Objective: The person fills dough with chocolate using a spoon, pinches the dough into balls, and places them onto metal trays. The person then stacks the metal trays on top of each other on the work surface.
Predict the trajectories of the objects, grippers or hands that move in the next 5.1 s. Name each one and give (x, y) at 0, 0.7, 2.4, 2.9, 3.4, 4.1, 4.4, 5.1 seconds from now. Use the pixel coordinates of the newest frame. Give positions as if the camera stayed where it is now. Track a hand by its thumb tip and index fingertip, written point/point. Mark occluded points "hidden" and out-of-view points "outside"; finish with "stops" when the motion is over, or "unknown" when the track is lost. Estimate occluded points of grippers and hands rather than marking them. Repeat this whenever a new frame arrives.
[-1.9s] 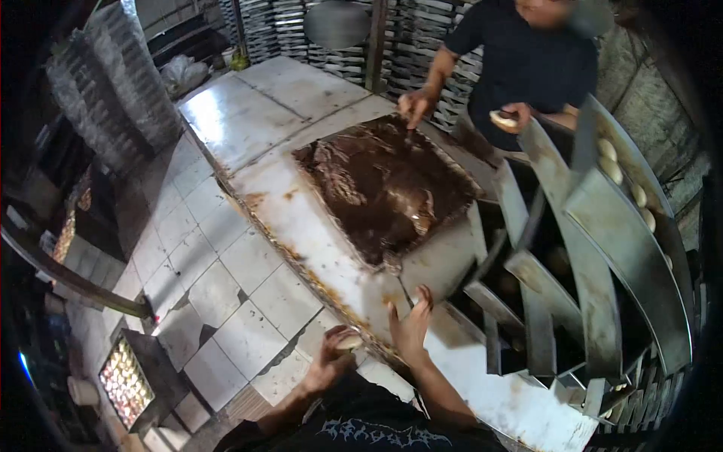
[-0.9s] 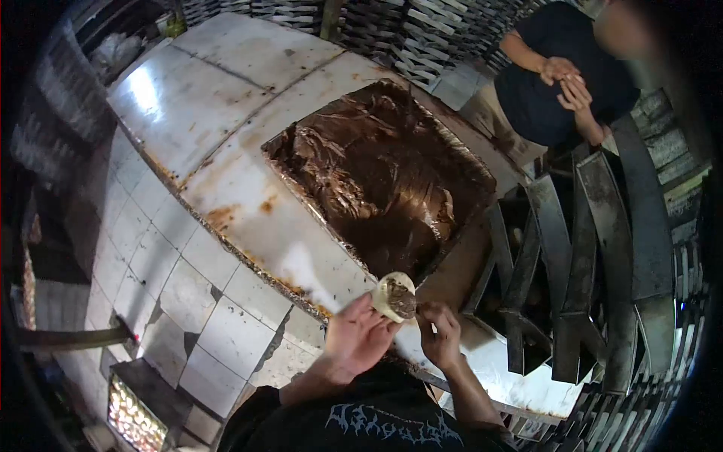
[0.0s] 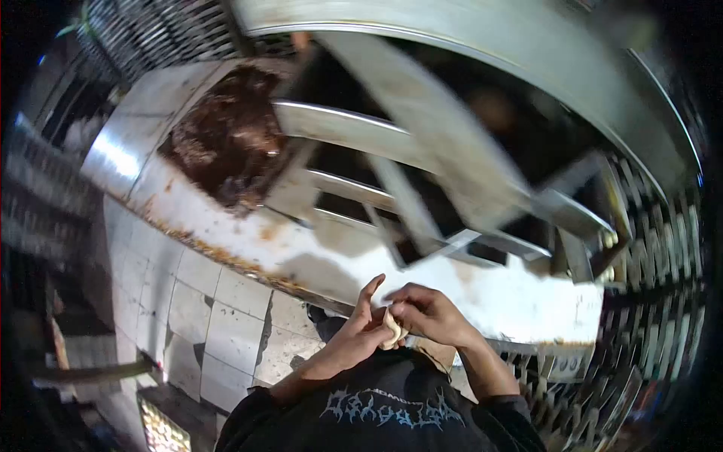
square metal baking tray: hidden (625, 354) hidden (592, 357) (700, 276) outside outside outside
pale dough ball: (391, 328) (525, 320) hidden (504, 315) (442, 344) (317, 379) hidden hidden
left hand: (387, 323)/(382, 278) (526, 320)/(530, 305) unknown
right hand: (396, 310)/(392, 300) (527, 336)/(535, 323) unknown

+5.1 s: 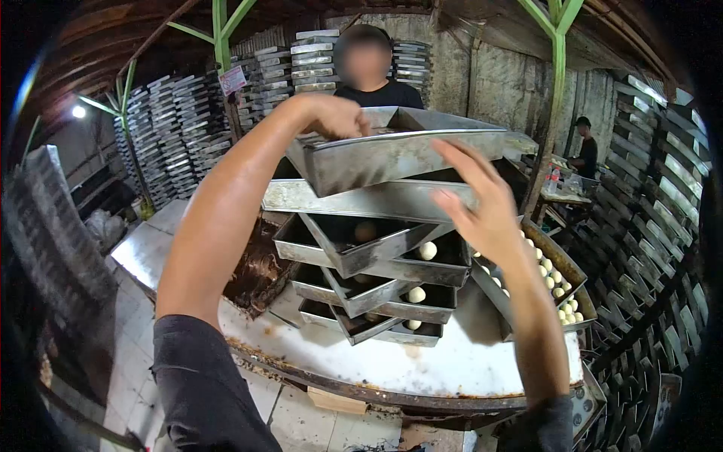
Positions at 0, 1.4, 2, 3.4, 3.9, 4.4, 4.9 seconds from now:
pale dough ball: hidden (336, 360) (213, 315) (225, 318) (350, 358) (462, 352) hidden
left hand: (357, 145)/(361, 139) (338, 370)/(353, 365) (253, 346)/(256, 337) (235, 332)/(246, 319) (354, 361)/(359, 354) (452, 371)/(456, 352) (349, 364)/(348, 351)
right hand: (436, 196)/(444, 149) (369, 388)/(367, 380) (258, 314)/(257, 308) (234, 317)/(237, 317) (360, 366)/(359, 354) (470, 357)/(475, 354) (455, 350)/(458, 350)

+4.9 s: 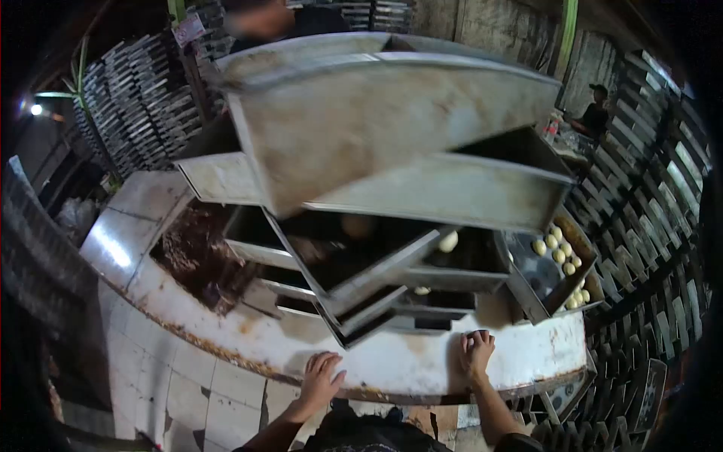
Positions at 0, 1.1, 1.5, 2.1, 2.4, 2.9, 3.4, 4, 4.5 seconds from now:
metal spoon: (249, 306) (249, 306) (249, 306) (249, 306) (249, 306) (212, 286) (202, 305) (248, 307) (248, 307)
pale dough ball: hidden hidden (537, 247) (363, 397) (264, 389) (210, 347) (174, 308) (197, 335) (282, 373)
left hand: (345, 371)/(341, 357) (335, 370)/(335, 353) (331, 355)/(321, 345) (375, 400)/(378, 385) (274, 399)/(278, 379) (205, 359)/(214, 342) (164, 312)/(173, 301) (189, 334)/(201, 309) (282, 369)/(292, 359)
right hand: (464, 340)/(467, 341) (627, 35)/(609, 45) (545, 241)/(549, 244) (379, 429)/(373, 422) (256, 331)/(258, 314) (201, 288)/(205, 285) (191, 308)/(189, 304) (196, 306)/(202, 318) (292, 374)/(293, 360)

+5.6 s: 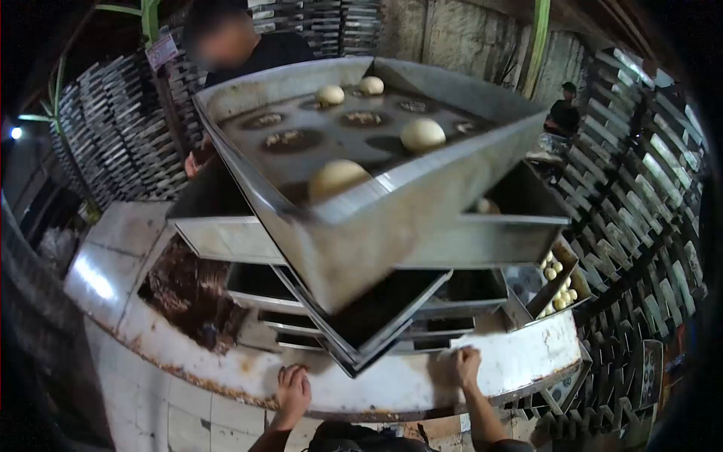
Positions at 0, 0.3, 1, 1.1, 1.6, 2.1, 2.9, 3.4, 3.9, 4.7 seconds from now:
metal spoon: (246, 347) (246, 347) (246, 347) (246, 347) (246, 347) (246, 347) (210, 330) (231, 363) (243, 353) (243, 353)
pale dough ball: hidden hidden hidden hidden hidden (360, 411) (209, 369) (168, 352) (226, 391) (440, 405)
left hand: (305, 378)/(305, 370) (314, 376)/(310, 366) (316, 380)/(313, 370) (315, 376)/(310, 364) (359, 408)/(357, 399) (353, 406)/(357, 394) (208, 377)/(206, 361) (162, 361)/(164, 344) (220, 387)/(220, 364) (429, 406)/(433, 387)
right hand: (454, 356)/(456, 359) (448, 420)/(438, 420) (558, 5)/(548, 32) (596, 67)/(587, 86) (538, 266)/(541, 264) (380, 432)/(371, 424) (196, 334)/(202, 333) (225, 370)/(212, 353) (215, 368)/(220, 374) (448, 424)/(450, 415)

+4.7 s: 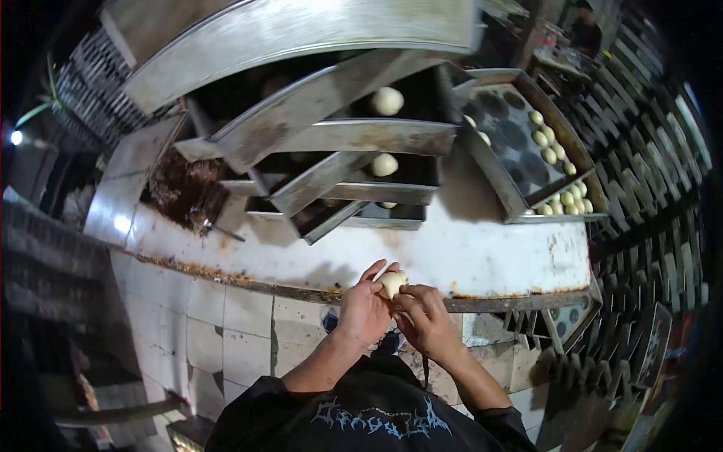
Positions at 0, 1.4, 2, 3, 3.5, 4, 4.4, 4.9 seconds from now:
metal spoon: (219, 229) (219, 229) (219, 229) (219, 229) (219, 229) (219, 229) (192, 206) (195, 228)
pale dough ball: (392, 284) hidden outside hidden hidden hidden hidden hidden
pale dough ball: hidden hidden hidden hidden (358, 268) (198, 294) (184, 252) (149, 232)
left hand: (379, 282)/(389, 260) (286, 267)/(277, 254) (293, 266)/(287, 248) (265, 242)/(261, 240) (335, 265)/(364, 262) (193, 291)/(201, 282) (182, 257)/(187, 245) (140, 245)/(149, 229)
right hand: (399, 312)/(398, 297) (427, 239)/(430, 240) unknown

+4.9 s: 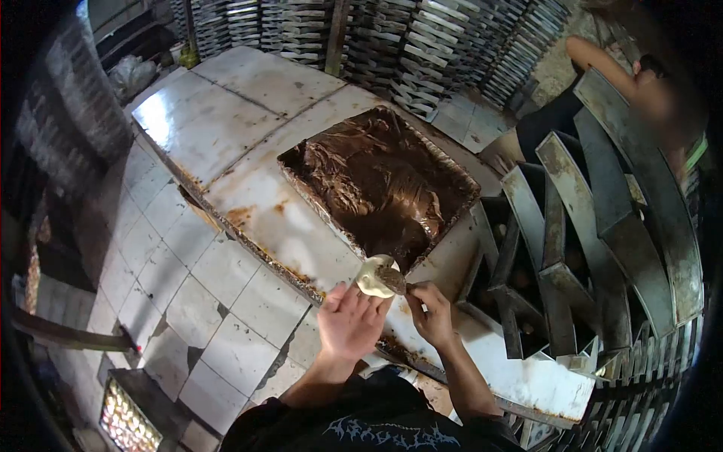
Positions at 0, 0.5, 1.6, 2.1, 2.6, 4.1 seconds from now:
metal spoon: (404, 286) (425, 282) (424, 286) (424, 286) (424, 286) hidden
pale dough ball: (378, 277) (388, 305) (558, 379) hidden hidden hidden
left hand: (344, 282)/(371, 268) (388, 306)/(390, 283) (562, 376)/(559, 369) (483, 365)/(487, 355) (484, 360)/(481, 345) (477, 361)/(474, 354)
right hand: (408, 294)/(410, 290) (431, 292)/(435, 282) (550, 404)/(552, 398) (554, 384)/(556, 379) (614, 417)/(604, 413) (619, 359)/(618, 356)

